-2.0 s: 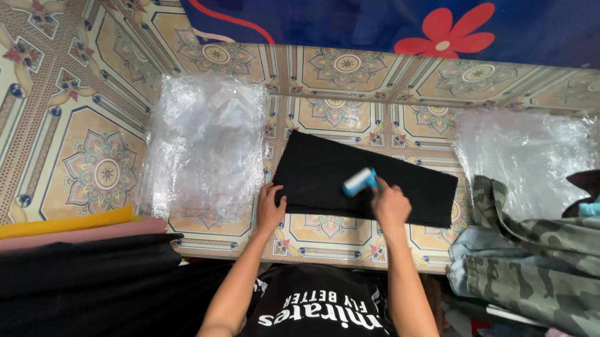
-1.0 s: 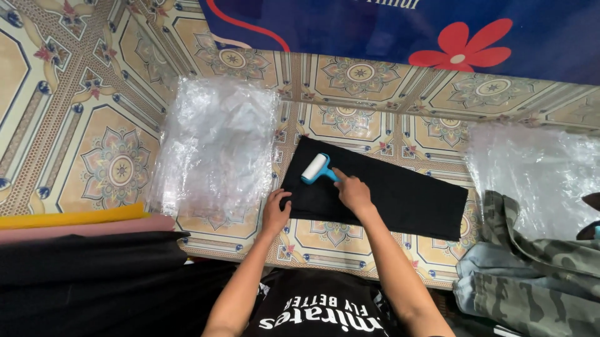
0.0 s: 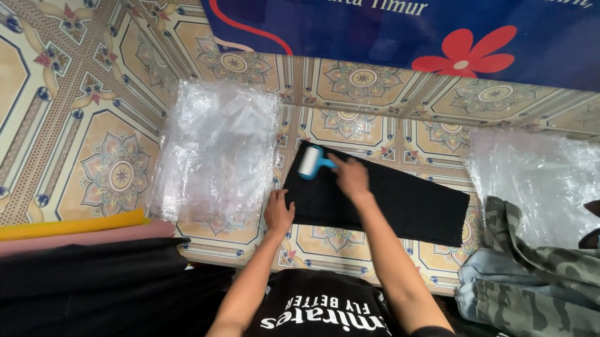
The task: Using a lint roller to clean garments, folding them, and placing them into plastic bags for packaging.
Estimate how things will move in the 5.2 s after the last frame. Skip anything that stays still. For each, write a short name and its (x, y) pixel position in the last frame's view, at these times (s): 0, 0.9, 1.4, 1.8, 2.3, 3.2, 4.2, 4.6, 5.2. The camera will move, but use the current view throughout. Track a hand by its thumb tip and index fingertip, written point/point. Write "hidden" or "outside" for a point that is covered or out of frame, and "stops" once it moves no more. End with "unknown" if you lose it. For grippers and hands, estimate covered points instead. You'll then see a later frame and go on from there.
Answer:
black trousers: (377, 196) (364, 194) (342, 183) (349, 184) (344, 186) (345, 196) stops
blue lint roller: (318, 163) (378, 206) (415, 207) (404, 218) (360, 207) (363, 222) (377, 196) (362, 190) (324, 163)
left hand: (292, 203)/(287, 191) (292, 177)/(284, 175) (329, 165)/(330, 157) (320, 205)/(318, 193) (301, 194)/(297, 188) (299, 202)/(304, 197) (323, 234)/(339, 215) (318, 223)/(327, 219) (323, 222)/(327, 210)
right hand: (335, 170)/(330, 156) (398, 219)/(394, 204) (431, 229)/(433, 216) (423, 234)/(423, 221) (375, 224)/(374, 216) (384, 232)/(375, 220) (384, 206)/(383, 195) (375, 198)/(366, 183) (344, 172)/(334, 159)

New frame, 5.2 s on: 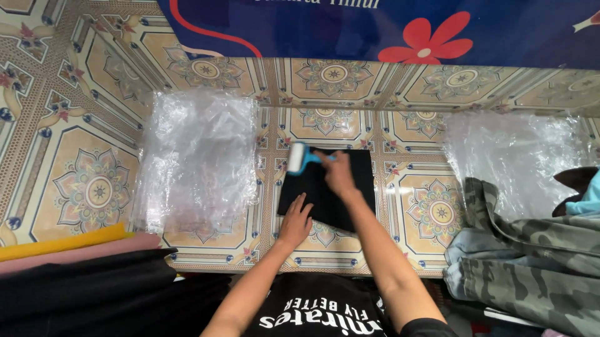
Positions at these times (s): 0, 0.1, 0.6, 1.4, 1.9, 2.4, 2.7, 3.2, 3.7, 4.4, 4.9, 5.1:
black trousers: (324, 189) (324, 189) (324, 189) (320, 173) (313, 149) (307, 158) (306, 161) (318, 175) (311, 177) stops
blue lint roller: (306, 158) (322, 160) (374, 178) (404, 202) (417, 188) (360, 188) (359, 174) (347, 158) (349, 172) (341, 217) (327, 203) (301, 184)
left hand: (309, 216)/(313, 204) (310, 217)/(312, 204) (303, 204)/(306, 198) (298, 156)/(283, 144) (324, 185)/(330, 177) (307, 215)/(320, 202) (307, 213)/(318, 207) (307, 215)/(309, 210) (311, 215)/(307, 194) (280, 185)/(285, 179) (255, 184)/(262, 176) (264, 188)/(269, 180)
right hand: (326, 165)/(315, 153) (346, 167)/(335, 152) (402, 187)/(389, 173) (426, 219)/(422, 205) (426, 212)/(432, 196) (370, 200)/(366, 187) (368, 189)/(365, 173) (344, 179)/(352, 161) (343, 188)/(354, 172) (356, 230)/(348, 214) (343, 217)/(333, 200) (312, 198)/(310, 180)

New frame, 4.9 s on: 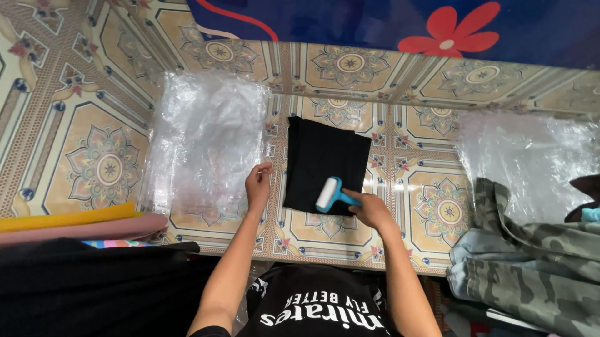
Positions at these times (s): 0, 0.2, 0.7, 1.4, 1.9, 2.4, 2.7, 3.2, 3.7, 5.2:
blue lint roller: (337, 195) (311, 174) (340, 156) (330, 166) (302, 136) (399, 177) (406, 190) stops
left hand: (265, 171)/(271, 164) (273, 176)/(278, 168) (302, 186)/(292, 173) (299, 191)/(283, 173) (297, 195)/(282, 180) (300, 195)/(292, 169) (326, 215)/(320, 195) (332, 153)/(326, 149) (305, 177)/(297, 159) (245, 190)/(243, 173)
right hand: (351, 209)/(342, 191) (321, 189)/(319, 171) (341, 169)/(343, 156) (330, 173)/(334, 165) (319, 146)/(311, 131) (405, 197)/(412, 185) (371, 202)/(374, 197) (316, 189)/(320, 165) (332, 190)/(335, 172) (269, 171)/(264, 162)

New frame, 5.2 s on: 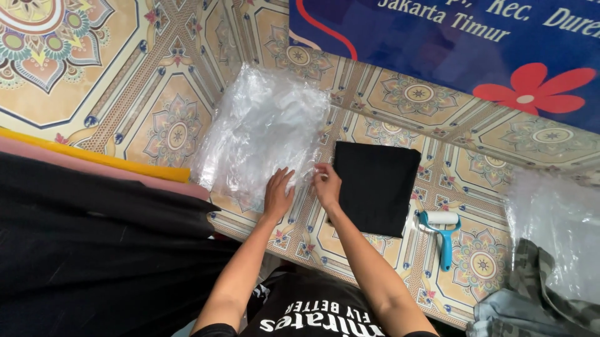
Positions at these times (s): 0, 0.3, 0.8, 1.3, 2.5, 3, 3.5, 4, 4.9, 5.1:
black trousers: (373, 187) (373, 187) (373, 187) (382, 193) (413, 206) (407, 210) (428, 212) (382, 223) (387, 208) (382, 204)
clear plastic bag: (270, 142) (282, 145) (276, 140) (295, 136) (353, 167) (365, 170) (370, 169) (380, 165) (388, 178) (388, 182)
left hand: (292, 187)/(294, 171) (295, 182)/(299, 176) (261, 150)/(258, 156) (325, 149)/(318, 148) (354, 201)/(355, 199) (349, 164)/(350, 162) (350, 160)/(351, 159) (379, 172)/(378, 167) (418, 237)/(420, 235) (422, 248)/(422, 248)
right hand: (318, 176)/(315, 166) (332, 170)/(334, 159) (349, 192)/(354, 180) (385, 221)/(400, 207) (436, 224)/(444, 214) (382, 227)/(417, 198) (429, 226)/(445, 211) (389, 240)/(392, 218) (394, 223)/(410, 204) (390, 218)/(411, 198)

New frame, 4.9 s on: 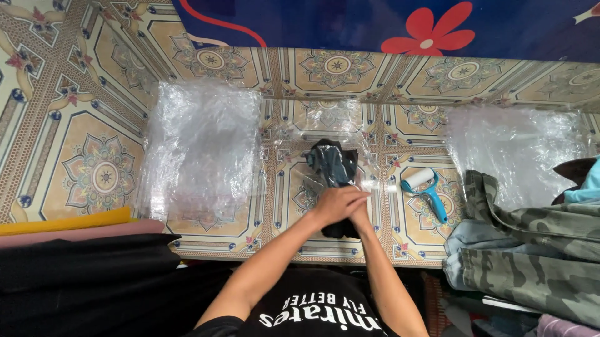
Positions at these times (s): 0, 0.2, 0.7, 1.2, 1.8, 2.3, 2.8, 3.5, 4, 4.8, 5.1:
black trousers: (336, 183) (330, 180) (343, 169) (348, 165) (320, 167) (320, 165) (321, 162) (324, 161) (329, 172) stops
clear plastic bag: (325, 154) (327, 158) (338, 158) (343, 159) (323, 158) (323, 157) (325, 151) (327, 153) (330, 157) (330, 158) (331, 163)
left hand: (367, 201)/(369, 198) (375, 210)/(376, 209) (357, 222)/(365, 196) (323, 207)/(331, 191) (319, 220)/(329, 209) (330, 213)/(336, 203) (342, 209)/(344, 189) (338, 207)/(335, 187) (328, 211)/(324, 186) (329, 208)/(323, 183) (328, 210)/(330, 192)
right hand: (345, 195)/(355, 172) (340, 191)/(354, 166) (338, 182)/(359, 157) (343, 174)/(367, 149) (335, 197)/(330, 175) (329, 171)/(332, 147) (345, 166)/(357, 149) (346, 188)/(357, 172) (345, 177)/(354, 156) (331, 177)/(347, 159) (334, 221)/(352, 196)

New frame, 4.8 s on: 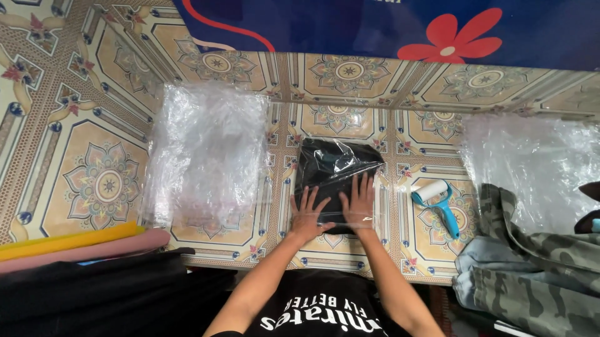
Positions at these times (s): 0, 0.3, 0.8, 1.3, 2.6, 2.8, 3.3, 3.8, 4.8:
black trousers: (337, 183) (337, 184) (325, 178) (324, 183) (327, 200) (329, 199) (335, 208) (364, 248) outside
clear plastic bag: (337, 173) (338, 179) (325, 180) (324, 187) (327, 201) (330, 201) (335, 211) (362, 251) outside
left hand: (335, 226)/(330, 198) (334, 227)/(337, 209) (309, 225)/(309, 203) (263, 223)/(274, 232) (310, 189)/(304, 169) (307, 206)/(291, 190) (319, 194)/(306, 194) (333, 226)/(330, 196) outside
right hand: (338, 193)/(355, 174) (339, 238)/(359, 211) (335, 213)/(352, 186) (367, 211)/(357, 214) (345, 191)/(358, 167) (355, 203)/(378, 192) (356, 205)/(372, 196) (396, 260)/(416, 255) outside

